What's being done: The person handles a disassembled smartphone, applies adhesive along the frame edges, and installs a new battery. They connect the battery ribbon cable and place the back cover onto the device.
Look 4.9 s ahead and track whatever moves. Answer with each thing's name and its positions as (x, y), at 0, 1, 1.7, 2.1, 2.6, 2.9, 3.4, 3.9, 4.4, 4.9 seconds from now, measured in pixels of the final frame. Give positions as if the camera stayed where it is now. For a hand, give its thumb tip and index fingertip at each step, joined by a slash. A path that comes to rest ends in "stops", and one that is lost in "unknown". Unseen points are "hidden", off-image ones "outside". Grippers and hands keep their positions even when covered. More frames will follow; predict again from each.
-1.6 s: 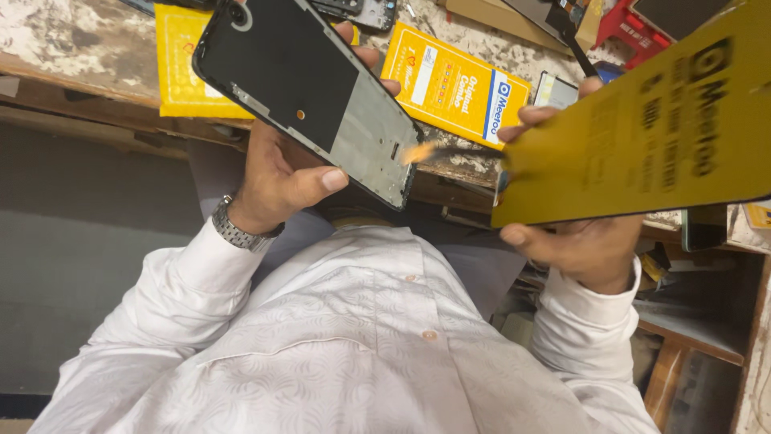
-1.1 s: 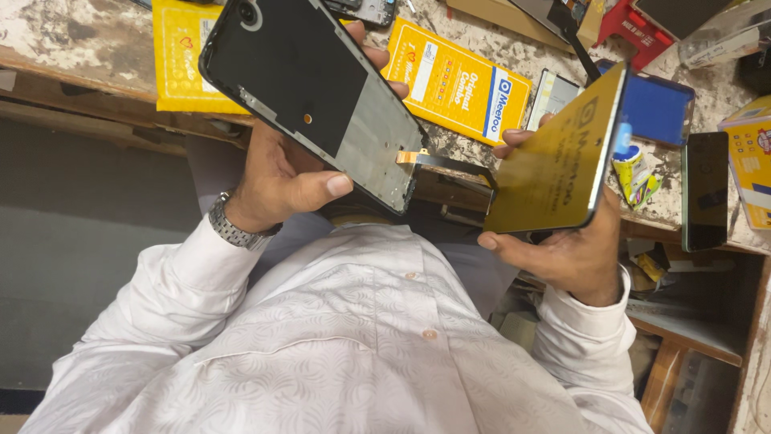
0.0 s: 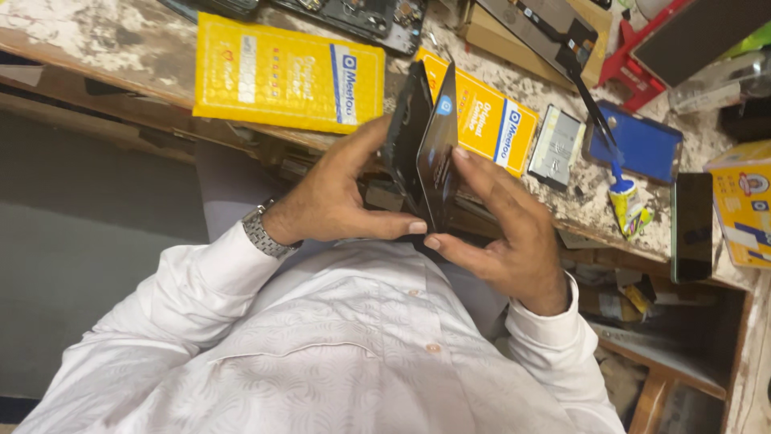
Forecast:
disassembled smartphone body: (410, 139) (417, 152) (417, 153) (418, 151) (473, 158) (458, 163) (452, 152) (451, 149) (462, 154) (463, 156)
replacement display panel with flex cable: (438, 147) (425, 154) (424, 153) (422, 151) hidden hidden hidden hidden hidden hidden
left hand: (412, 230)/(414, 111) (419, 233)/(426, 121) (420, 236)/(438, 131) (428, 224)/(438, 121) (448, 144)/(454, 127) (446, 134)/(454, 131) (443, 133)/(450, 132) (445, 132)/(453, 136) (447, 161)/(456, 152) (447, 171)/(455, 162)
right hand: (430, 242)/(461, 153) (426, 247)/(442, 164) (423, 250)/(438, 165) (425, 243)/(444, 161) (516, 193)/(485, 181) (507, 183)/(496, 169) (448, 175)/(468, 162) (450, 171)/(467, 146) (456, 168)/(471, 143) (465, 164)/(483, 162)

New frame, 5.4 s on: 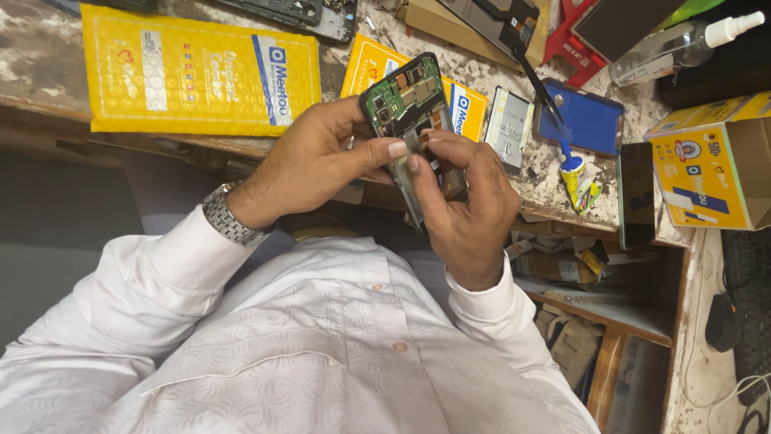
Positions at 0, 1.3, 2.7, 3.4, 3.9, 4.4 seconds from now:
left hand: (395, 148)/(406, 138) (399, 152)/(409, 140) (402, 154)/(412, 139) (405, 156)/(409, 144) (398, 147)/(411, 131) (389, 127)/(400, 113)
right hand: (416, 157)/(434, 141) (411, 166)/(428, 146) (415, 173)/(415, 132) (415, 170)/(421, 137) (426, 172)/(429, 133) (445, 195)/(474, 134)

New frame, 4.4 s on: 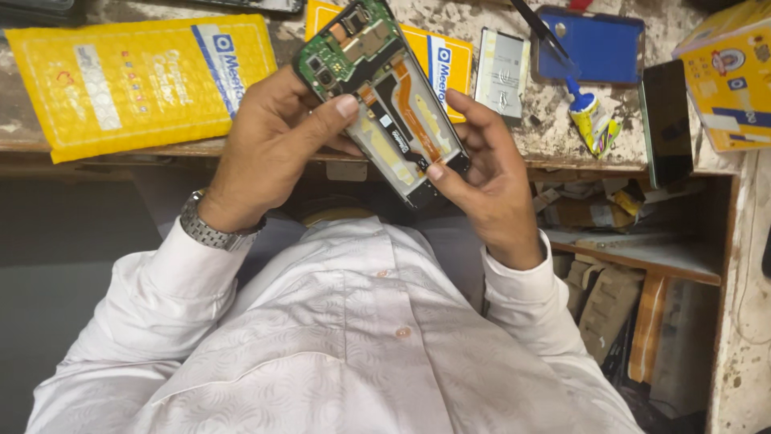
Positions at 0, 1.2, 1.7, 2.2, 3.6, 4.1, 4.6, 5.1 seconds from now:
disassembled smartphone body: (382, 104) (383, 111) (377, 108) (374, 102) (366, 99) (366, 94) (367, 102) (358, 109)
left hand: (348, 105)/(360, 86) (365, 133)/(370, 95) (356, 120)/(356, 87) (347, 113)/(345, 79) (353, 120)/(353, 87) (351, 118)/(353, 83) (346, 113)/(339, 58) (360, 137)/(330, 34)
right hand: (429, 169)/(452, 95) (386, 121)/(421, 54) (444, 166)/(438, 150) (398, 216)/(402, 160) (353, 218)/(370, 113) (345, 211)/(369, 104) (430, 158)/(441, 102) (394, 168)/(413, 115)

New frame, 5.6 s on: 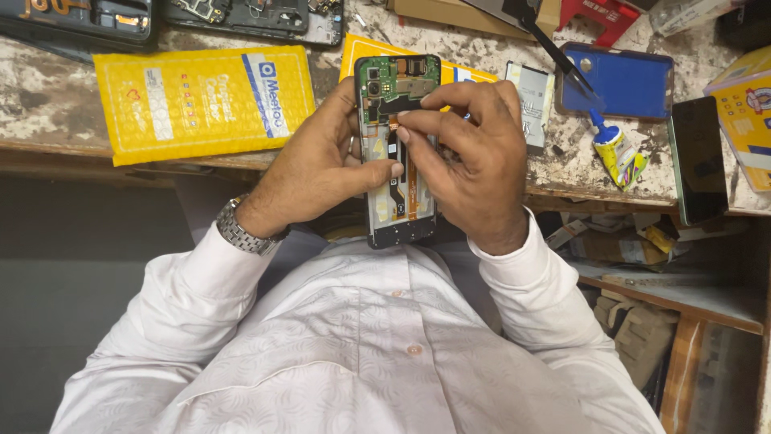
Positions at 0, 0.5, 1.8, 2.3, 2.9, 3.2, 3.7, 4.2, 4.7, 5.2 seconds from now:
left hand: (391, 169)/(393, 84) (394, 179)/(404, 90) (394, 178)/(405, 76) (387, 159)/(394, 88) (379, 154)/(391, 83) (379, 153)/(392, 83) (378, 156)/(391, 83) (382, 159)/(393, 73) stops
right hand: (405, 133)/(407, 117) (427, 157)/(409, 131) (415, 173)/(408, 111) (402, 192)/(399, 131) (401, 205)/(397, 159) (400, 202)/(400, 162) (396, 201)/(395, 161) (392, 201)/(408, 137) (393, 203)/(404, 143) (391, 197)/(439, 98)

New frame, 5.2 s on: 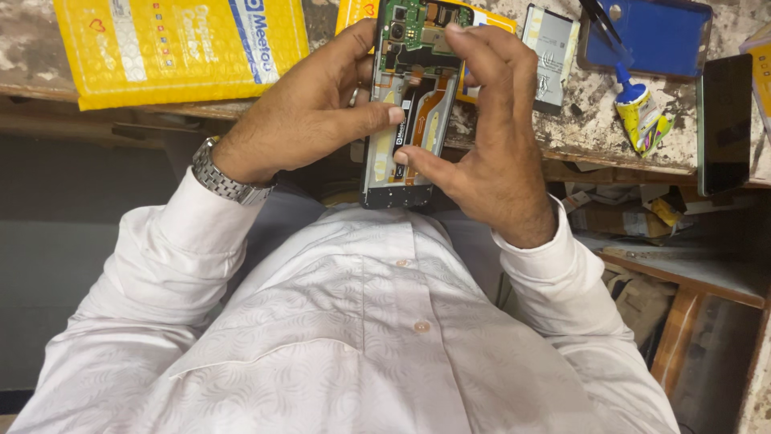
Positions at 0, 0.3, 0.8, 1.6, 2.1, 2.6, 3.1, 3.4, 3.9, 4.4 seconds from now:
disassembled smartphone body: (416, 101) (421, 101) (417, 101) (410, 101) (407, 99) (406, 103) (401, 81) (397, 78) stops
left hand: (394, 117)/(407, 24) (399, 117)/(412, 26) (399, 117)/(412, 34) (405, 107)/(405, 36) (397, 116)/(399, 28) (398, 114)/(399, 30) (396, 103)/(377, 45) (396, 104)/(373, 53) (400, 100)/(376, 53) (397, 99)/(374, 43)
right hand: (397, 162)/(460, 46) (401, 151)/(485, 37) (406, 135)/outside (399, 139)/outside (401, 137)/(414, 68) (413, 100)/(413, 72) (399, 82)/(420, 66) (390, 84)/(411, 65) (392, 81)/(410, 58) (394, 81)/(400, 62)

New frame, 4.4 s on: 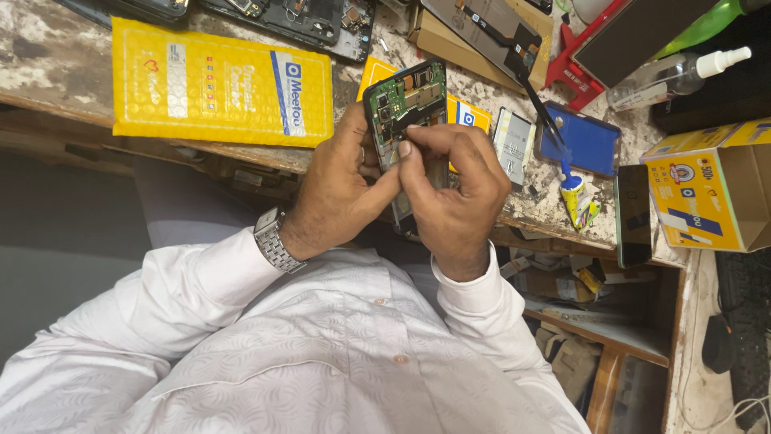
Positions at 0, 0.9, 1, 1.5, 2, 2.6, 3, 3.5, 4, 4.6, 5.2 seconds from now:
disassembled smartphone body: (410, 139) (411, 138) (413, 139) (416, 153) (404, 148) (397, 145) (395, 147) (399, 145) (404, 140) (387, 133) (393, 139)
left hand: (408, 158)/(393, 113) (408, 165)/(396, 110) (412, 166)/(399, 111) (411, 164)/(404, 111) (402, 151)/(399, 98) (393, 139)/(393, 92) (384, 132)/(377, 72) (393, 149)/(378, 65) (394, 151)/(375, 66) (379, 126)/(366, 70) (388, 136)/(377, 78)
right hand: (409, 145)/(418, 132) (405, 160)/(412, 133) (394, 174)/(411, 134) (440, 161)/(464, 137) (414, 195)/(451, 135) (406, 193)/(444, 132) (397, 198)/(439, 136) (402, 192)/(442, 132) (404, 184)/(446, 123) (513, 160)/(544, 144) (485, 180)/(525, 136)

